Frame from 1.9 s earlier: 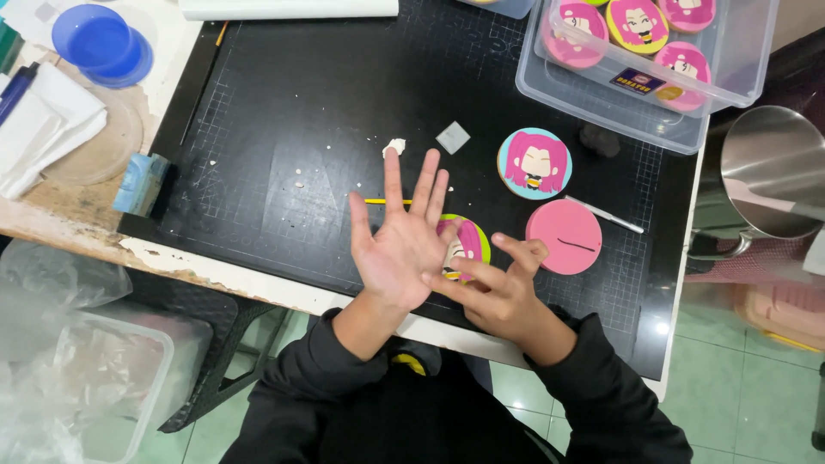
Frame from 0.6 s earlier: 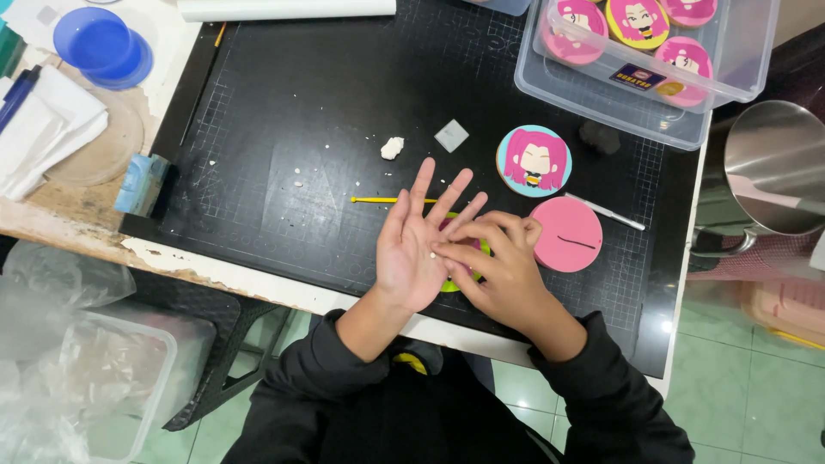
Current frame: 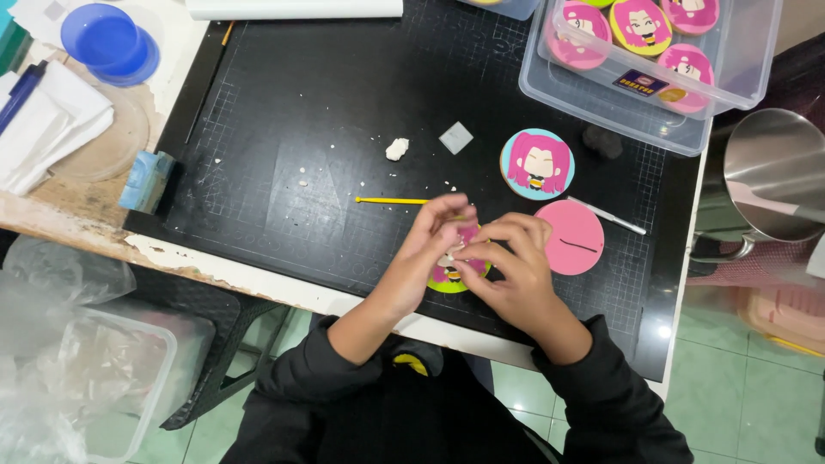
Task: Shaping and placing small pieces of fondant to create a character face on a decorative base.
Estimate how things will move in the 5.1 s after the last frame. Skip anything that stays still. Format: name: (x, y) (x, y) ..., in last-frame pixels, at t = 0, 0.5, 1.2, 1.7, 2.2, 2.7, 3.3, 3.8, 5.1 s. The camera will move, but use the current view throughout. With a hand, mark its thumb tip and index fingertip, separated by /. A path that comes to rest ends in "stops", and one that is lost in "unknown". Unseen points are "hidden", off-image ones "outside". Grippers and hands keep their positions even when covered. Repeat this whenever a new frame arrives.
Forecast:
left hand: (438, 220)/(448, 184) (456, 271)/(456, 262) (329, 207)/(351, 228) (342, 203)/(348, 196) (396, 220)/(411, 210) (379, 211)/(431, 173) (359, 213)/(402, 168) (361, 216)/(406, 170) (369, 215)/(404, 174)
right hand: (456, 259)/(456, 253) (463, 259)/(460, 261) (409, 157)/(406, 154) (403, 157)/(405, 154) (438, 217)/(409, 202) (429, 280)/(428, 275) (461, 349)/(431, 295) (457, 352)/(435, 293) (453, 357)/(430, 300)

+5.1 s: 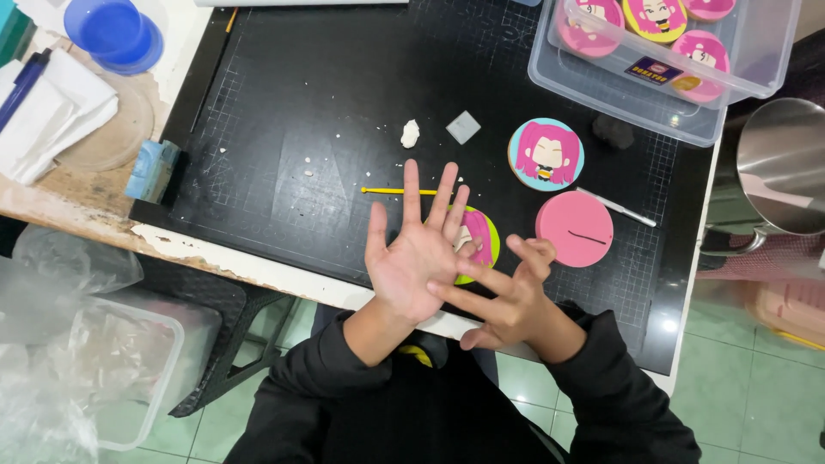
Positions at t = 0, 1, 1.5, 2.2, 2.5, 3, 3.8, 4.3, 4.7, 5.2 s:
left hand: (377, 205)/(413, 164) (369, 205)/(399, 163) (360, 209)/(396, 165) (373, 217)/(404, 176) (377, 219)/(412, 179) (373, 219)/(407, 176) (374, 229)/(408, 188) (372, 232)/(406, 190) (371, 230)/(402, 188) (357, 228)/(389, 184)
right hand: (462, 348)/(439, 291) (446, 315)/(425, 290) (460, 321)/(434, 288) (437, 346)/(414, 301) (441, 347)/(421, 298) (453, 355)/(419, 301) (461, 367)/(428, 303) (466, 358)/(433, 288) (456, 364)/(424, 301) (447, 357)/(421, 294)

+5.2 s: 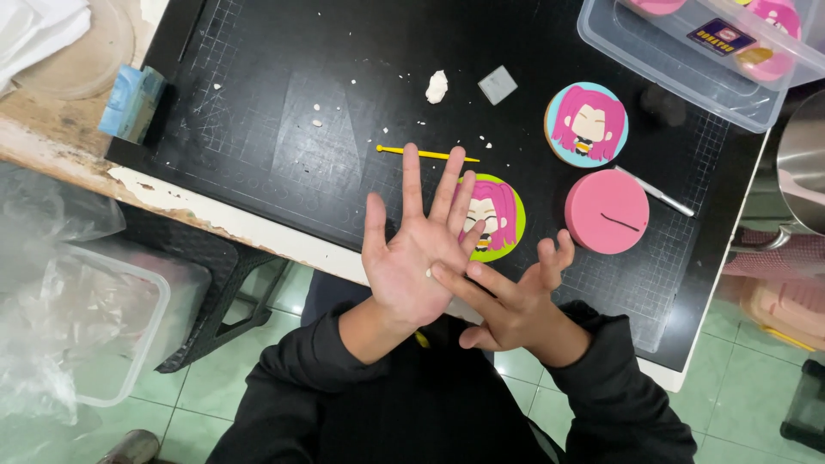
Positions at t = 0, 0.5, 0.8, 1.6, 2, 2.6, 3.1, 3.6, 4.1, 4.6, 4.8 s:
tiny white fondant piece: (429, 272) hidden hidden hidden hidden (443, 286) (442, 288) (441, 290) (440, 292) (461, 259) (468, 247)
left hand: (372, 194)/(411, 145) (378, 195)/(417, 145) (387, 195)/(427, 147) (386, 198)/(425, 149) (392, 196)/(433, 148) (386, 199)/(430, 151) (379, 197)/(415, 145) (387, 196)/(428, 148) (398, 203)/(443, 160) (409, 206)/(443, 161) (410, 208)/(440, 160)
right hand: (463, 346)/(439, 274) (481, 341)/(439, 278) (467, 345)/(438, 276) (473, 370)/(441, 298) (479, 365)/(448, 292) (490, 361)/(454, 278) (469, 375)/(439, 295) (472, 366)/(450, 287) (469, 346)/(454, 270) (455, 295)/(447, 287) (457, 298)/(452, 288)

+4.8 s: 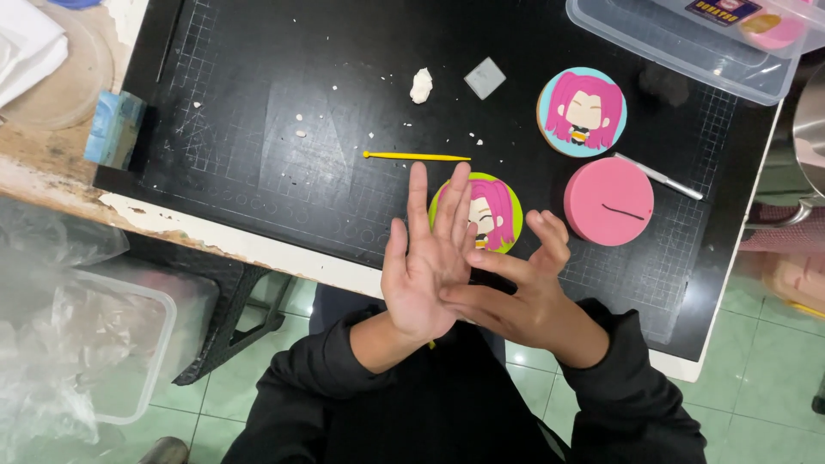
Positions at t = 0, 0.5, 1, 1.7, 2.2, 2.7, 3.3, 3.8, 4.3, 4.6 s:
tiny white fondant piece: (462, 251) (480, 221) hidden hidden hidden hidden hidden hidden hidden hidden
left hand: (396, 218)/(425, 165) (308, 281)/(282, 223) (320, 287)/(293, 233) (324, 288)/(298, 237) (325, 289)/(298, 240) unknown
right hand: (451, 306)/(445, 297) (490, 223)/(490, 223) (486, 231)/(474, 218) (510, 225)/(478, 219) (502, 224)/(475, 224) (513, 252)/(485, 237) (511, 257)/(490, 238) (498, 260)/(475, 227) (499, 261)/(479, 229) (498, 264)/(477, 233)

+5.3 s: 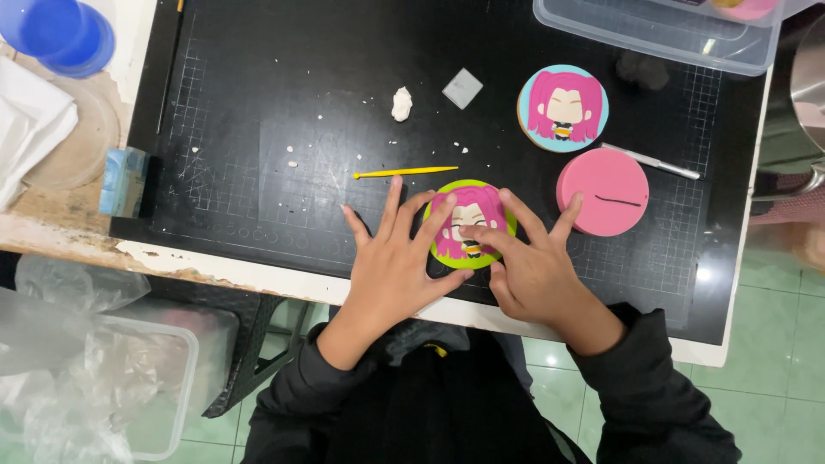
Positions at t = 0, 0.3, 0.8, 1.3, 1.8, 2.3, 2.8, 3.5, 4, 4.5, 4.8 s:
right hand: (491, 262)/(470, 234) (491, 262)/(470, 235) (485, 262)/(464, 234) (503, 259)/(479, 233) (513, 255)/(491, 231) (527, 249)/(508, 232) (520, 248)/(502, 232) (509, 253)/(491, 228) (490, 261)/(469, 231) stops

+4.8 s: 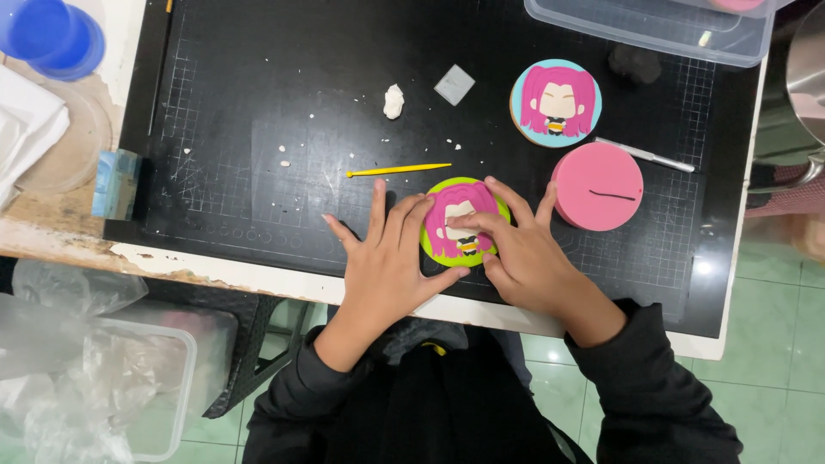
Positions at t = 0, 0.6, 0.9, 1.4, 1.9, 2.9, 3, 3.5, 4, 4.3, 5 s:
left hand: (464, 267)/(431, 201) (459, 268)/(445, 229) (458, 267)/(442, 229) (458, 265)/(441, 234) (467, 266)/(430, 229) (475, 276)/(441, 219) (477, 279)/(442, 214) (476, 276)/(443, 212) (478, 279)/(456, 216) (476, 277)/(453, 212) (450, 274)/(433, 236)
right hand: (483, 254)/(463, 225) (489, 255)/(468, 224) (491, 256)/(470, 224) (498, 252)/(479, 225) (511, 236)/(503, 216) (495, 254)/(471, 221) (495, 250)/(475, 209) (497, 253)/(479, 231) (504, 251)/(486, 227) (503, 247)/(488, 236) (475, 245)/(463, 233)

